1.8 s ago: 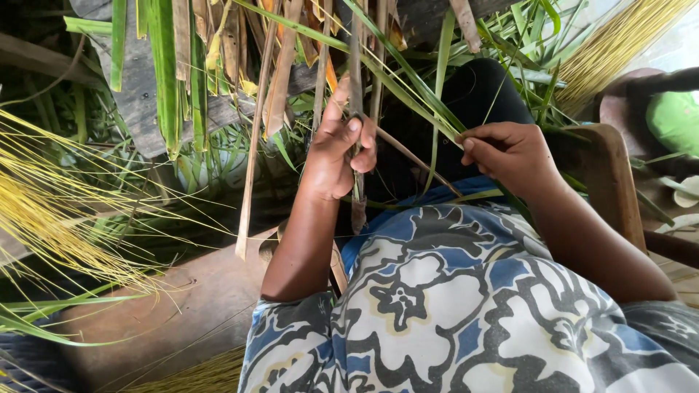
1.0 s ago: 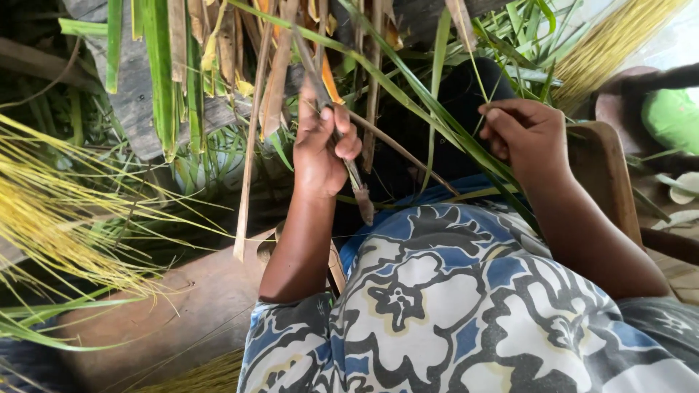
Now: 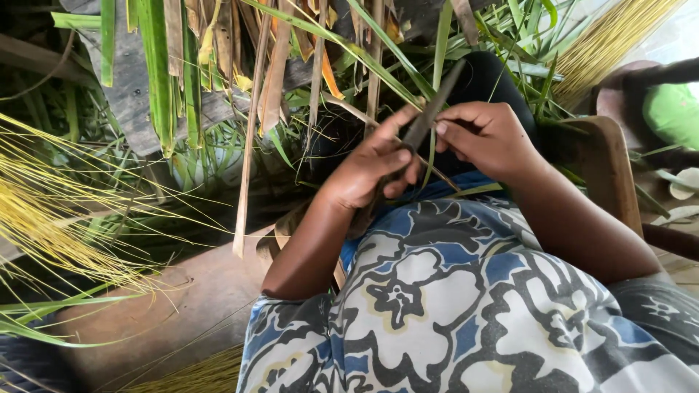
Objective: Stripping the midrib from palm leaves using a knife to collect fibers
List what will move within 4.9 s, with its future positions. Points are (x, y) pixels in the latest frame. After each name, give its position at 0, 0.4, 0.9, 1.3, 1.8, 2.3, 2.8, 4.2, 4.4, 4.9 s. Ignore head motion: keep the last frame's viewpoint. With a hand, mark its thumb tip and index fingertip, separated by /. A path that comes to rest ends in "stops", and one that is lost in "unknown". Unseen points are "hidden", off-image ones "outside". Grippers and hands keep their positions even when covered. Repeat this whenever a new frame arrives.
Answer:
knife: (413, 140) (416, 144) (393, 127) (369, 116) (417, 153) (420, 147) (391, 122) (383, 124) (396, 135) (414, 141)
left hand: (407, 155)/(414, 104) (415, 155)/(423, 104) (394, 138)/(393, 91) (372, 124)/(366, 79) (414, 168)/(433, 119) (423, 158)/(432, 112) (390, 134)/(389, 91) (386, 137)/(386, 89) (397, 147)/(401, 97) (409, 153)/(417, 104)
right hand: (440, 127)/(430, 123) (439, 123)/(433, 117) (452, 140)/(445, 131) (459, 142)/(452, 134) (444, 124)/(446, 119) (446, 123)/(447, 122) (440, 143)/(444, 139) (440, 139)/(434, 132) (439, 138)/(434, 130) (442, 135)/(440, 127)

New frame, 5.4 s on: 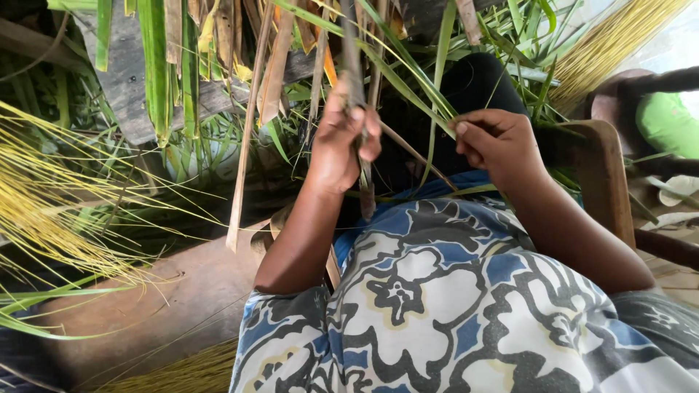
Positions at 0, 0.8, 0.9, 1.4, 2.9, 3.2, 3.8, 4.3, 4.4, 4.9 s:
knife: (357, 106) (408, 137) (417, 143) (413, 135) (411, 137) (412, 135) (408, 137) (406, 132) (400, 126) (380, 114)
palm leaflet with yellow midrib: (382, 76) (384, 75) (387, 75) (383, 71) (387, 73) (386, 73) (389, 77) (387, 80) (386, 83) (385, 93)
left hand: (363, 112)/(358, 72) (406, 147)/(415, 101) (416, 153)/(426, 106) (410, 146)/(418, 102) (407, 151)/(417, 105) (410, 149)/(419, 105) (401, 148)/(410, 99) (405, 147)/(413, 100) (398, 141)/(403, 95) (379, 126)/(379, 84)
right hand: (458, 127)/(450, 123) (439, 129)/(435, 124) (440, 123)/(434, 116) (437, 120)/(432, 114) (436, 125)/(437, 121) (439, 130)/(435, 124) (448, 137)/(447, 123) (433, 135)/(436, 124) (436, 138)/(439, 128) (451, 153)/(453, 144)

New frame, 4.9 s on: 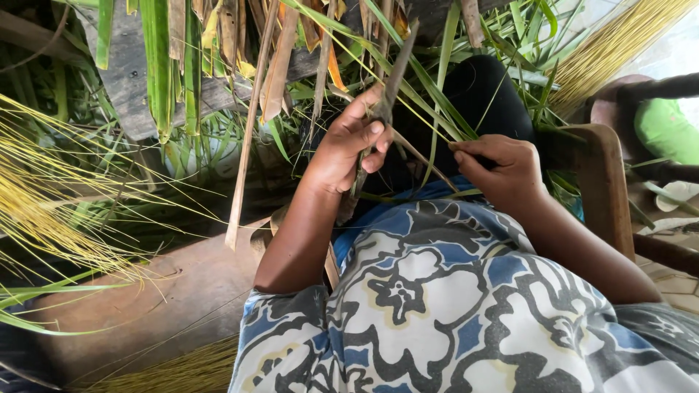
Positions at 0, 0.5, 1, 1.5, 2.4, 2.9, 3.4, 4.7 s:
knife: (382, 114) (399, 129) (399, 129) (346, 105) (389, 124) (417, 142) (402, 126) (406, 132)
palm leaflet with yellow midrib: (388, 92) (388, 73) (390, 76) (386, 72) (371, 73) (385, 70) (384, 70) (387, 80)
left hand: (381, 125)/(382, 83) (393, 144)/(402, 94) (397, 145)/(404, 95) (354, 111)/(336, 61) (393, 133)/(393, 79) (414, 158)/(425, 108) (404, 139)/(406, 93) (407, 146)/(414, 98)
right hand: (453, 153)/(455, 144) (454, 140)/(455, 127) (448, 139)/(448, 125) (467, 135)/(466, 129) (441, 128)/(436, 144) (439, 117)/(436, 135) (435, 134)/(426, 133) (441, 126)/(432, 144)

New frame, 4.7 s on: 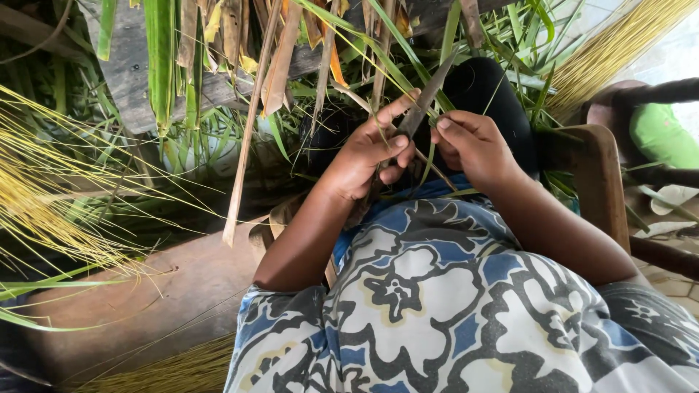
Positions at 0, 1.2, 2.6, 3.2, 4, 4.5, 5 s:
knife: (406, 128) (357, 107) (362, 110) (392, 124) (339, 100) (294, 102) (341, 100)
palm leaflet with yellow midrib: (388, 76) (364, 85) (374, 82) (382, 78) (385, 69) (439, 90) (492, 111)
left hand: (407, 141)/(414, 94) (363, 114)/(361, 71) (362, 121)/(360, 72) (391, 137)/(395, 91) (343, 109)/(333, 67) (287, 92)/(264, 62) (345, 111)/(335, 74)
right hand: (440, 123)/(431, 140) (472, 131)/(470, 159) (461, 145)/(452, 151) (440, 131)/(438, 131) (555, 129)/(550, 122) (675, 77)/(652, 90) (627, 75)/(644, 78)

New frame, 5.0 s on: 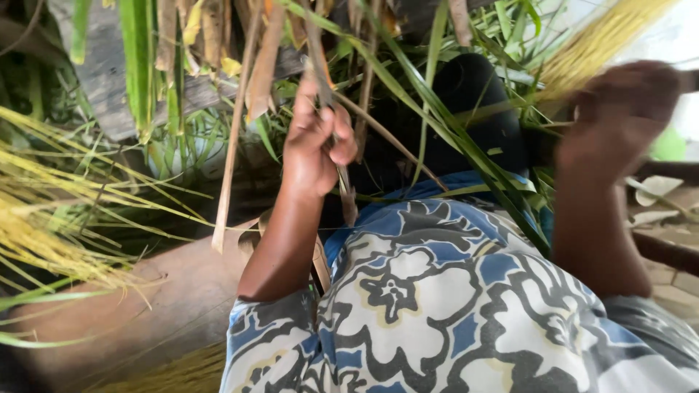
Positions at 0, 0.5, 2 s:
knife: (328, 104) (398, 140) (373, 121)
palm leaflet with yellow midrib: (481, 111) (412, 118) (391, 116)
left hand: (332, 116)/(321, 77) (398, 154)/(404, 105) (371, 133)/(380, 102)
right hand: (613, 75)/(630, 77) (469, 123)/(491, 124) (419, 139)/(415, 137)

